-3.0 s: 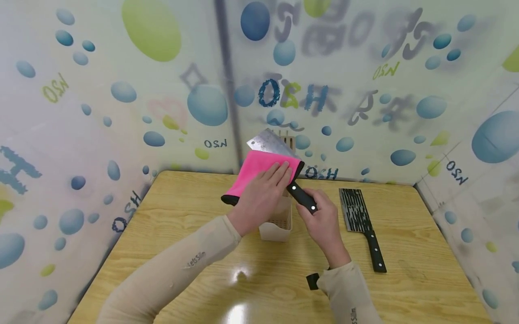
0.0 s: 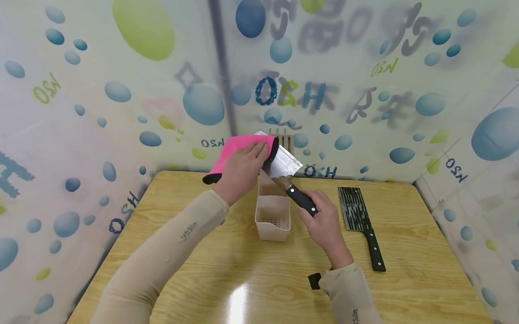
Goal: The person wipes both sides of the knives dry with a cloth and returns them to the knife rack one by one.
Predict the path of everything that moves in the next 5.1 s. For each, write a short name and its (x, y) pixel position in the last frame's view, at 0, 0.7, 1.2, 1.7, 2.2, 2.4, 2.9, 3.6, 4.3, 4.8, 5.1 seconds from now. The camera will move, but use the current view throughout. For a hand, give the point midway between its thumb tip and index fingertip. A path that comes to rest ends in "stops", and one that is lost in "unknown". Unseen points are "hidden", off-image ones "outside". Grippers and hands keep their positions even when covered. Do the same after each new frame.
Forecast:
pink cloth with black trim: (238, 151) (253, 159) (256, 163) (259, 167) (261, 172) (262, 173) (266, 171) (262, 162) (256, 149) (249, 143) (246, 140)
left hand: (259, 156) (275, 170) (281, 177) (282, 182) (285, 187) (287, 189) (289, 191) (283, 177) (274, 160) (263, 152) (259, 147)

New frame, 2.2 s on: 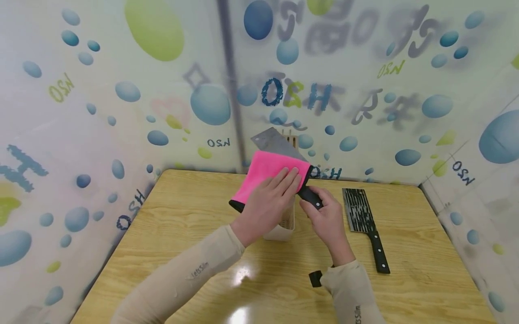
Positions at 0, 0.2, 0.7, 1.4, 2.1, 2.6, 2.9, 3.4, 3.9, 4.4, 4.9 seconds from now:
pink cloth with black trim: (266, 171) (268, 173) (271, 170) (268, 162) (262, 149) (255, 142) (252, 140) (250, 140) (257, 146) (264, 154) (269, 158)
silver cleaver with black handle: (288, 159) (289, 157) (288, 160) (294, 171) (292, 172) (287, 172) (285, 171) (285, 171) (288, 170) (294, 169) (296, 167)
left hand: (290, 186) (292, 189) (294, 190) (289, 177) (280, 160) (269, 151) (265, 147) (260, 147) (267, 155) (276, 164) (282, 169)

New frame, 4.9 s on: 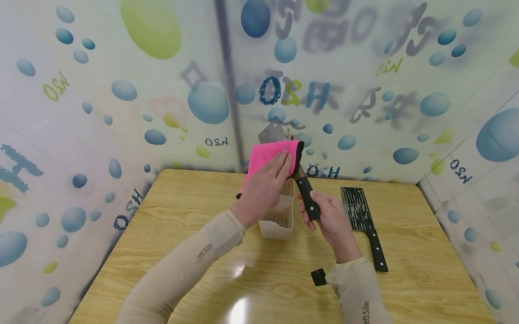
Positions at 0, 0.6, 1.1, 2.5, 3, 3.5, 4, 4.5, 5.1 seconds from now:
pink cloth with black trim: (267, 157) (274, 167) (277, 171) (269, 163) (272, 166) (273, 169) (268, 172) (263, 170) (258, 163)
silver cleaver with black handle: (294, 167) (294, 159) (292, 155) (292, 165) (291, 164) (290, 155) (287, 155) (284, 155) (283, 160)
left hand: (280, 168) (292, 179) (296, 186) (289, 174) (295, 181) (298, 186) (295, 185) (291, 178) (283, 168)

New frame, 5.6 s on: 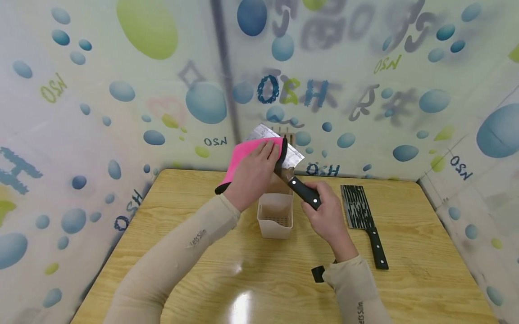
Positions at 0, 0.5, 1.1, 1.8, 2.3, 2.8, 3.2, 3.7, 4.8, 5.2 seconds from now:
pink cloth with black trim: (248, 153) (241, 147) (238, 143) (247, 151) (257, 159) (263, 164) (268, 170) (270, 174) (262, 157) (259, 151)
silver cleaver with black handle: (285, 164) (283, 165) (281, 165) (285, 164) (285, 164) (286, 159) (286, 154) (286, 153) (289, 166) (288, 165)
left hand: (270, 155) (263, 146) (255, 141) (269, 155) (280, 162) (290, 173) (295, 178) (299, 184) (283, 163) (278, 158)

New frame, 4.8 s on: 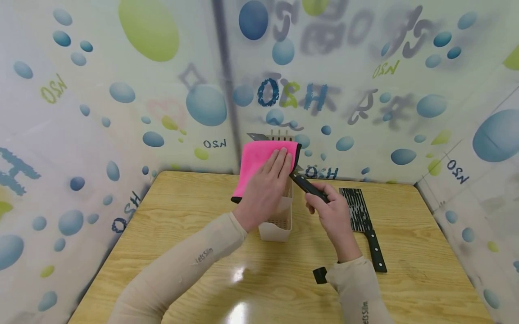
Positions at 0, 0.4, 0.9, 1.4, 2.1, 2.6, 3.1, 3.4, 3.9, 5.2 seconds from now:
pink cloth with black trim: (262, 159) (259, 154) (255, 150) (251, 143) (247, 141) (254, 146) (261, 153) (264, 156) (257, 153) (265, 159)
left hand: (283, 166) (278, 160) (271, 157) (265, 150) (263, 147) (270, 155) (280, 163) (281, 165) (273, 161) (282, 167)
right hand: (303, 190) (305, 188) (307, 191) (310, 193) (311, 193) (310, 192) (311, 188) stops

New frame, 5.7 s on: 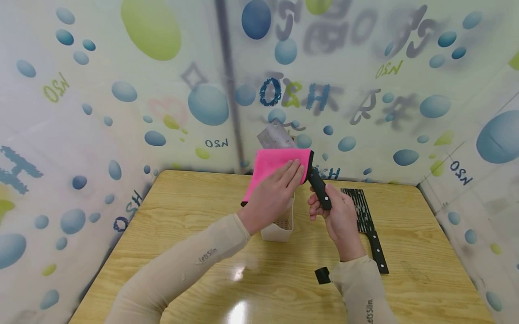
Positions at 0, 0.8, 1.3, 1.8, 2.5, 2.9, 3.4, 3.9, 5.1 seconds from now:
pink cloth with black trim: (272, 166) (263, 168) (247, 165) (224, 174) (221, 192) (216, 201) (219, 215) stops
silver cleaver with black handle: (295, 157) (294, 158) (290, 159) (294, 159) (300, 157) (300, 153) (303, 148) (306, 142) (305, 138)
left hand: (293, 176) (279, 180) (251, 174) (227, 181) (221, 195) (227, 201) (242, 197) (258, 197) (260, 188)
right hand: (315, 186) (315, 185) (318, 183) (326, 182) (330, 176) (330, 169) (331, 159) (334, 147) (329, 132)

